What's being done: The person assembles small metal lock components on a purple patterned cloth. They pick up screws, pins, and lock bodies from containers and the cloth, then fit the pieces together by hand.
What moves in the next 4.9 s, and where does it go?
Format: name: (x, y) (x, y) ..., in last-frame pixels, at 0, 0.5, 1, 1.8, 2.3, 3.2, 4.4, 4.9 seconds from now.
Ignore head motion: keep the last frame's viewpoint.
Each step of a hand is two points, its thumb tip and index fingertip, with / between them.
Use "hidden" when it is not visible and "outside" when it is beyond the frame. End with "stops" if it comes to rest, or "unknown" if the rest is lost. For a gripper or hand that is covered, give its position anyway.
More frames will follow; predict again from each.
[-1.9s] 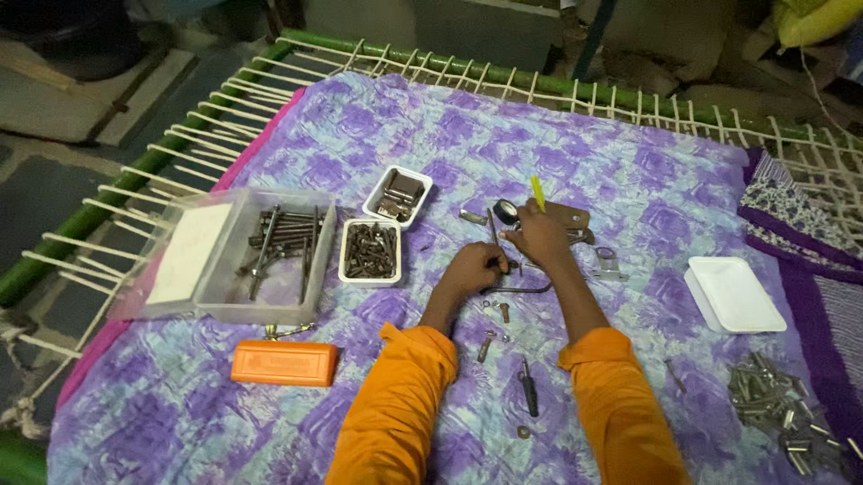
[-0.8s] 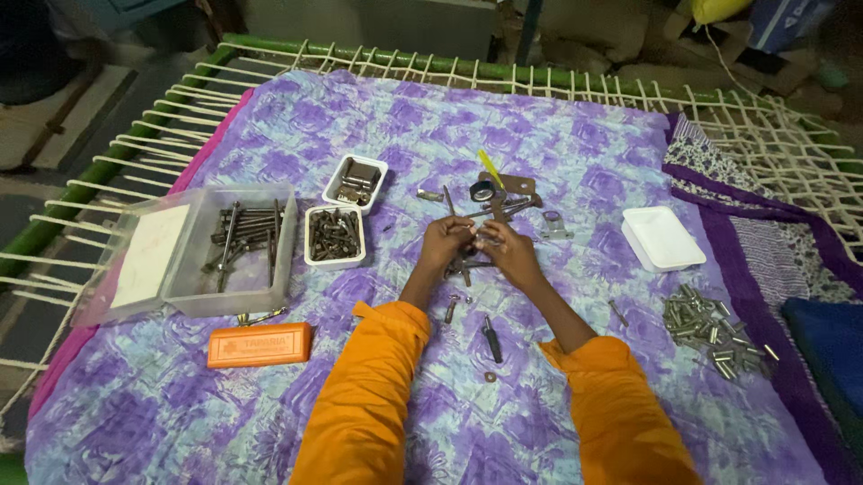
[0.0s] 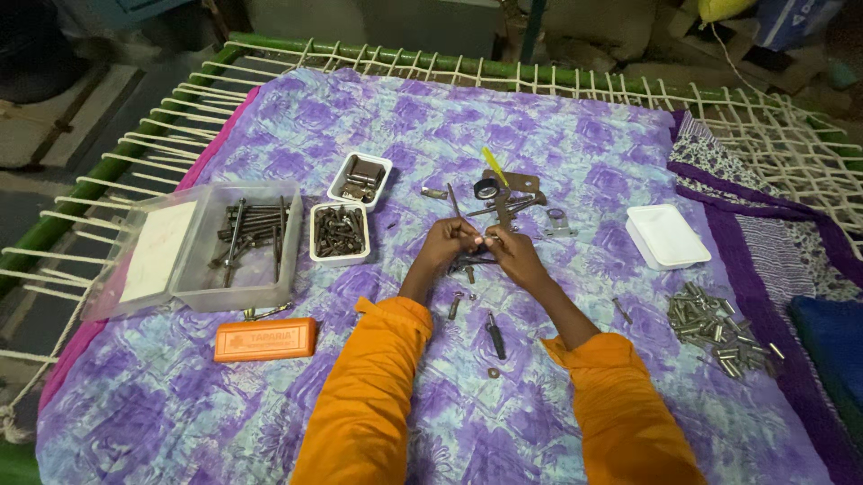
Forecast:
bent metal rod: (481, 261) (481, 261) (481, 261) (481, 261) (481, 261) (481, 261) hidden (489, 241)
left hand: (477, 240)/(475, 237) (419, 194)/(414, 189) (448, 208)/(445, 199) (460, 226)/(458, 208) (493, 256)/(483, 244) (494, 259)/(489, 248) (488, 247)/(487, 241) (488, 246)/(483, 244)
right hand: (485, 241)/(488, 240) (485, 236)/(488, 233) (486, 236)/(488, 233) (504, 221)/(504, 212) (518, 219)/(519, 210) (507, 225)/(509, 207) (613, 151)/(619, 136) (540, 234)/(538, 225)

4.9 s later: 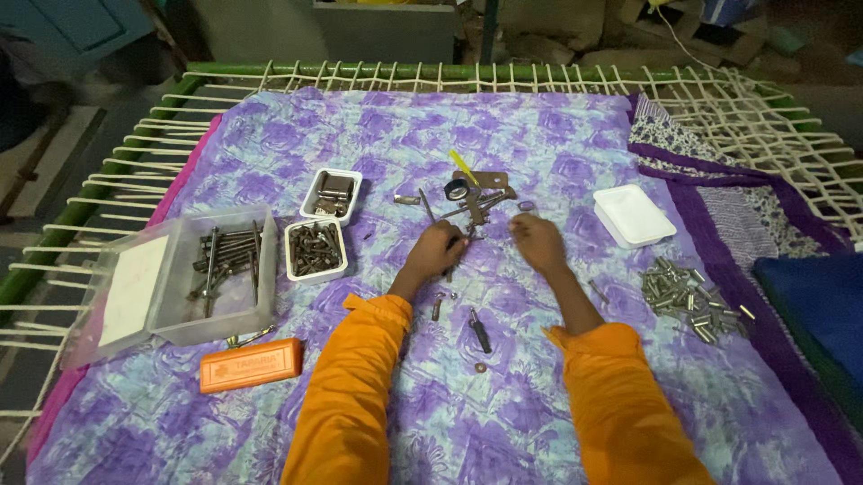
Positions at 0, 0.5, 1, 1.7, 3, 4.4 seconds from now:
bent metal rod: (465, 238) (463, 242) (461, 245) (459, 247) (466, 223) (483, 228)
left hand: (466, 243)/(461, 242) (466, 243)/(459, 240) (447, 232)/(447, 228) (448, 233)/(449, 221) (404, 207)/(401, 196) (313, 217)/(310, 219)
right hand: (515, 226)/(513, 217) (471, 252)/(467, 241) (476, 245)/(475, 234) (485, 234)/(481, 228) (502, 217)/(501, 218) (499, 219)/(502, 208)

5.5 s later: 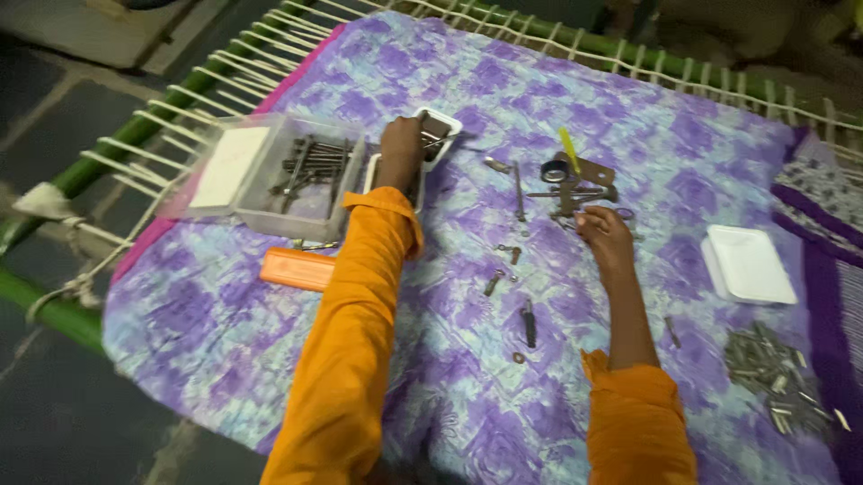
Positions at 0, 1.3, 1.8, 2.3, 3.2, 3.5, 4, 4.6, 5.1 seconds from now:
long steel bolt: (518, 191) (518, 191) (527, 175) (414, 94) hidden hidden hidden hidden hidden
left hand: (421, 145)/(421, 127) (460, 211)/(461, 209) (525, 210)/(520, 200) (398, 128)/(397, 115) (462, 216)/(465, 210) (504, 264)/(516, 248) (512, 260)/(518, 256) (503, 238)/(502, 234) (503, 237)/(505, 232)
right hand: (581, 220)/(586, 209) (595, 216)/(600, 211) (580, 222)/(583, 218) (576, 224)/(580, 216) (584, 229)/(596, 221) (564, 233)/(567, 228) (530, 256)/(527, 243) (534, 263)/(528, 251) (526, 257)/(531, 247)

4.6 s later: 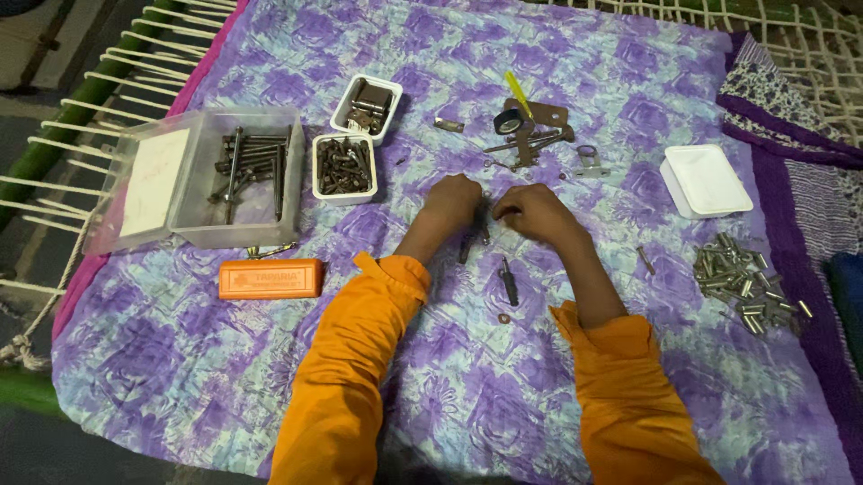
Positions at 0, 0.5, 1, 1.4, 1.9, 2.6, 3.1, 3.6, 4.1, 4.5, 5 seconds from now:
thin silver pin: hidden hidden (503, 202) (495, 199) (526, 177) (526, 201) (522, 185) (495, 190) (495, 186) (493, 189) (508, 188)
left hand: (469, 206)/(467, 201) (469, 206)/(469, 200) (447, 184)/(446, 184) (442, 186)/(441, 182) (442, 186)/(441, 182) (445, 188)/(444, 183) (466, 186)/(470, 181) (468, 170)/(480, 181) (468, 178)/(479, 177) (472, 190)/(479, 180) (459, 163)/(466, 167)
right hand: (504, 227)/(496, 215) (495, 222)/(499, 211) (500, 211)/(504, 194) (500, 205)/(502, 195) (536, 182)/(532, 175) (523, 209)/(516, 195) (516, 193)/(508, 186) (500, 191)/(492, 185) (504, 189)/(498, 181) (501, 192)/(494, 185) (507, 187)/(503, 182)

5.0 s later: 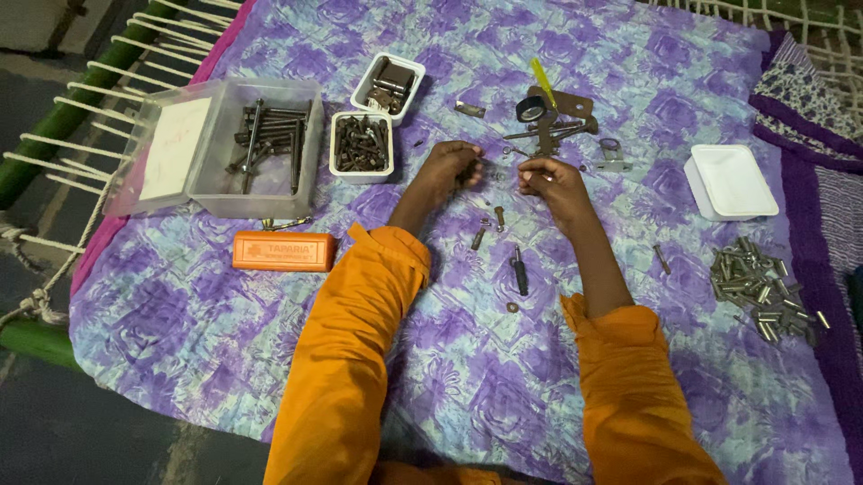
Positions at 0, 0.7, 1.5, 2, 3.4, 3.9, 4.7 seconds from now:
left hand: (478, 146)/(485, 151) (467, 147)/(461, 149) (369, 146)/(368, 137) (364, 149)/(372, 141) (363, 130)/(362, 129) (354, 90)/(355, 87) (397, 95)/(389, 98)

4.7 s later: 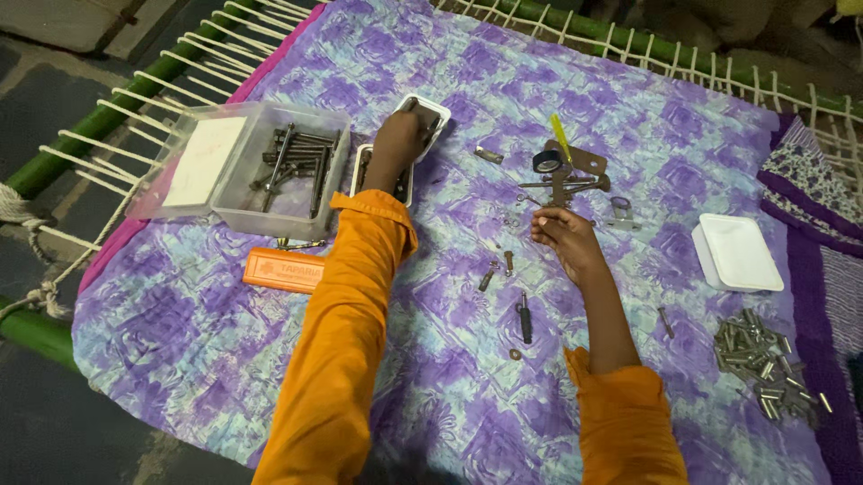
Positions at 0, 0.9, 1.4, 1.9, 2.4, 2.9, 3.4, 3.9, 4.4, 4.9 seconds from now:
left hand: (425, 132)/(418, 134) (434, 129)/(432, 127) (424, 130)/(417, 116) (408, 173)/(407, 160) (417, 169)/(396, 162) (413, 160)/(401, 153) (395, 146)/(392, 141) (394, 118)/(391, 119) (385, 113)/(390, 111) (493, 196)/(496, 189)
right hand: (542, 220)/(536, 215) (546, 218)/(539, 213) (546, 219)/(540, 215) (543, 220)/(537, 215) (541, 220)/(535, 215) (541, 219)/(536, 214) (542, 219)/(536, 214) (544, 221)/(538, 217) (544, 219)/(537, 216) (580, 213)/(579, 206)

